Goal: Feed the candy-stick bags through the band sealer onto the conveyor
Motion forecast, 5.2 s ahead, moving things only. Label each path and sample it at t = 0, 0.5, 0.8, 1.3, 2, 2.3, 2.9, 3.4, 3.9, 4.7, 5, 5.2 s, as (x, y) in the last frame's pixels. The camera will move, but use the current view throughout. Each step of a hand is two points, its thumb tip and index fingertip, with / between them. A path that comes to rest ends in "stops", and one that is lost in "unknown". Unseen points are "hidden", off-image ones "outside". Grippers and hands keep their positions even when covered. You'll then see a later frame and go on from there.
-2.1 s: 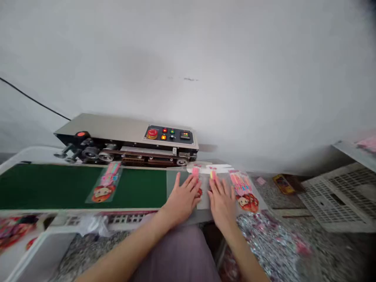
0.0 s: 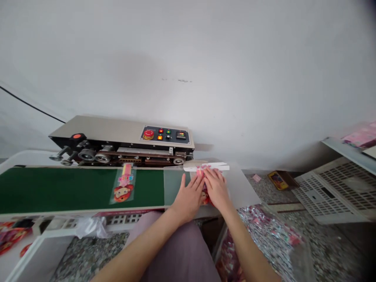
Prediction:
candy-stick bag: (201, 184) (198, 185) (198, 184) (186, 181) (121, 183) (121, 183) hidden hidden hidden hidden hidden hidden
candy-stick bag: hidden hidden hidden (198, 190) (185, 183) (155, 178) (78, 185) (78, 185) hidden hidden hidden hidden
candy-stick bag: hidden hidden hidden hidden (196, 183) (192, 184) (167, 177) (108, 184) (108, 184) hidden hidden hidden
candy-stick bag: hidden hidden hidden (214, 179) (215, 182) (213, 179) (201, 183) (201, 182) (186, 178) (130, 194) hidden hidden
left hand: (205, 195)/(206, 181) (200, 196)/(202, 182) (204, 197)/(204, 182) (188, 190)/(193, 180) (188, 190)/(189, 177) (175, 183)/(174, 171) (178, 189)/(178, 177) (200, 197)/(206, 182) (184, 195)/(191, 178) (242, 269)/(245, 250) (260, 279)/(265, 267) (260, 281)/(265, 261)
right hand: (208, 179)/(204, 171) (204, 173)/(197, 172) (205, 172)/(197, 171) (206, 189)/(204, 179) (196, 183)/(197, 171) (208, 184)/(208, 174) (203, 186)/(206, 175) (203, 196)/(202, 182) (191, 189)/(187, 176) outside outside outside

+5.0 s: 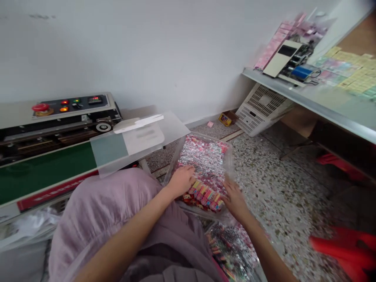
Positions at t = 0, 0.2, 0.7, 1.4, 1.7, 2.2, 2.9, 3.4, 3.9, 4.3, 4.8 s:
bunch of candy-stick bags: (203, 195) (203, 195) (198, 194) (197, 193) (190, 191) (186, 187) (186, 187) (189, 183) (173, 158) (138, 136) (133, 141)
left hand: (192, 177)/(196, 171) (194, 179)/(198, 168) (191, 180)/(192, 171) (176, 190)/(179, 183) (178, 193)/(179, 187) (174, 186)/(178, 176) (177, 187)/(180, 182) (186, 193)/(187, 172) (175, 157)/(172, 148) (142, 140)/(133, 124) (131, 140)/(124, 133)
right hand: (223, 195)/(221, 182) (217, 194)/(217, 180) (214, 194)/(214, 186) (214, 193)/(214, 182) (187, 197)/(188, 180) (179, 191)/(179, 186) (176, 193)/(177, 184) (184, 181)/(187, 174) (175, 161)/(176, 147) (133, 141)/(135, 126) (129, 147)/(135, 137)

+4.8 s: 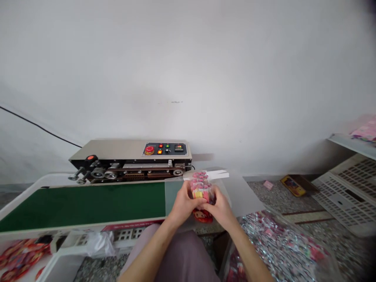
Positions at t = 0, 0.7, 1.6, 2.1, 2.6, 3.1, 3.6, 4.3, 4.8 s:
bunch of candy-stick bags: (201, 196) (211, 192) (206, 191) (210, 191) (207, 192) (209, 191) (214, 191) (211, 198) (211, 193)
candy-stick bag: hidden hidden (190, 190) (178, 193) (126, 196) (126, 196) hidden hidden hidden
candy-stick bag: hidden hidden hidden (193, 193) (193, 188) (190, 188) (179, 189) (113, 193) (113, 193)
candy-stick bag: hidden hidden hidden hidden hidden hidden (193, 190) (191, 191) (183, 188)
left hand: (206, 201)/(198, 186) (201, 188)/(196, 173) (188, 200)/(194, 187) (179, 199)/(181, 187) (190, 195)/(198, 185) (196, 203)/(199, 188) (181, 201)/(185, 190) (195, 202)/(198, 191) (193, 204)/(194, 191)
right hand: (199, 205)/(206, 195) (215, 189)/(222, 182) (205, 189)/(208, 176) (196, 188)/(200, 178) (204, 187)/(202, 178) (205, 189)/(204, 183) (195, 190)/(195, 183) (216, 195)/(213, 185) (204, 195)/(203, 184)

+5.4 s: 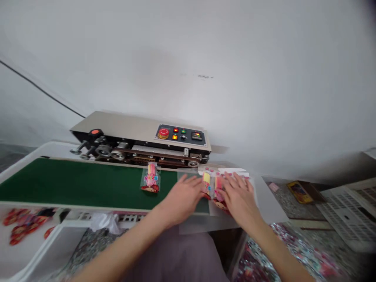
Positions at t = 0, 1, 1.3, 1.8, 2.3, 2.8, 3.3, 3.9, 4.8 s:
bunch of candy-stick bags: (229, 190) (232, 192) (237, 196) (242, 195) (242, 195) (242, 195) (240, 192) (239, 195) (238, 195)
candy-stick bag: (206, 185) (174, 172) (143, 176) (143, 176) (143, 176) hidden hidden hidden hidden
candy-stick bag: hidden hidden (211, 189) (210, 188) (206, 198) (208, 190) (209, 190) (185, 186) (76, 177)
left hand: (204, 192)/(208, 184) (196, 186)/(195, 177) (219, 202)/(218, 189) (214, 203)/(216, 189) (207, 180)/(207, 183) (205, 181)/(207, 171) (207, 191)/(211, 183) (190, 190)/(192, 178) (203, 195)/(212, 187)
right hand: (222, 188)/(219, 178) (216, 188)/(214, 177) (237, 204)/(235, 192) (213, 171)/(210, 172) (211, 184)/(210, 180) (210, 169)/(213, 172) (221, 195)/(222, 193) (215, 204)/(202, 198) (221, 196)/(222, 182)

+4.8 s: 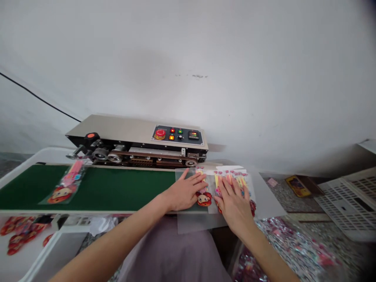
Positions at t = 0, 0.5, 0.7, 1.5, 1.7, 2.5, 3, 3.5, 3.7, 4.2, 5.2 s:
candy-stick bag: (203, 190) (181, 185) (13, 182) (13, 182) (13, 182) hidden hidden hidden hidden hidden hidden
candy-stick bag: hidden (209, 184) (211, 193) (206, 192) (206, 195) (179, 183) (42, 180) (42, 180) (42, 180) hidden hidden
candy-stick bag: hidden hidden hidden hidden hidden (211, 189) (201, 184) (152, 184) (152, 184) (152, 184) hidden
candy-stick bag: hidden hidden hidden hidden hidden hidden hidden (218, 192) (213, 190) (173, 183) (53, 180)
candy-stick bag: hidden hidden hidden hidden hidden hidden hidden hidden (228, 190) (211, 189) (176, 180)
candy-stick bag: hidden hidden hidden hidden hidden hidden hidden hidden hidden (228, 186) (205, 185)
left hand: (199, 194)/(208, 185) (184, 181)/(191, 176) (210, 197)/(211, 183) (212, 205)/(212, 186) (214, 205)/(212, 186) (194, 190)/(193, 178) (204, 197)/(204, 182) (216, 198)/(215, 185) (217, 201)/(217, 186) (205, 193)/(204, 180) (188, 190)/(189, 179)
right hand: (217, 194)/(218, 180) (202, 188)/(204, 175) (215, 185)/(210, 177) (209, 172)/(201, 171) (210, 175)/(201, 172) (213, 189)/(213, 178) (234, 195)/(234, 182) (227, 193)/(228, 180) (228, 195)/(230, 182) (223, 191)/(224, 178) (205, 189)/(206, 177)

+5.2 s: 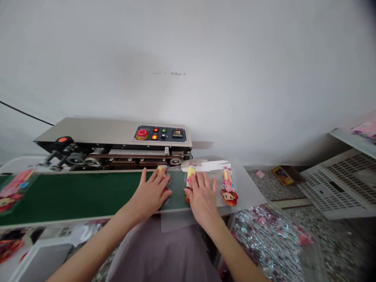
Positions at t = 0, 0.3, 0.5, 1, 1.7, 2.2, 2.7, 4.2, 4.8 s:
candy-stick bag: (162, 180) (122, 188) (122, 188) (122, 188) hidden hidden hidden hidden hidden
candy-stick bag: (190, 183) (193, 184) (185, 185) (133, 187) (133, 187) hidden hidden hidden hidden
candy-stick bag: (229, 187) (229, 187) (227, 182) (202, 183) (164, 185) (108, 201) hidden hidden hidden
bunch of candy-stick bags: hidden hidden hidden hidden outside outside outside outside (229, 188)
left hand: (173, 189)/(174, 178) (197, 194)/(199, 179) (187, 195)/(190, 180) (199, 200)/(203, 186) (150, 193)/(160, 179) (236, 273)/(243, 260) outside/(275, 272) outside (214, 188)/(223, 176)
right hand: (190, 187)/(192, 175) (207, 188)/(207, 176) (218, 189)/(221, 178) (206, 189)/(203, 177) (162, 195)/(167, 179) outside outside outside (243, 190)/(229, 171)

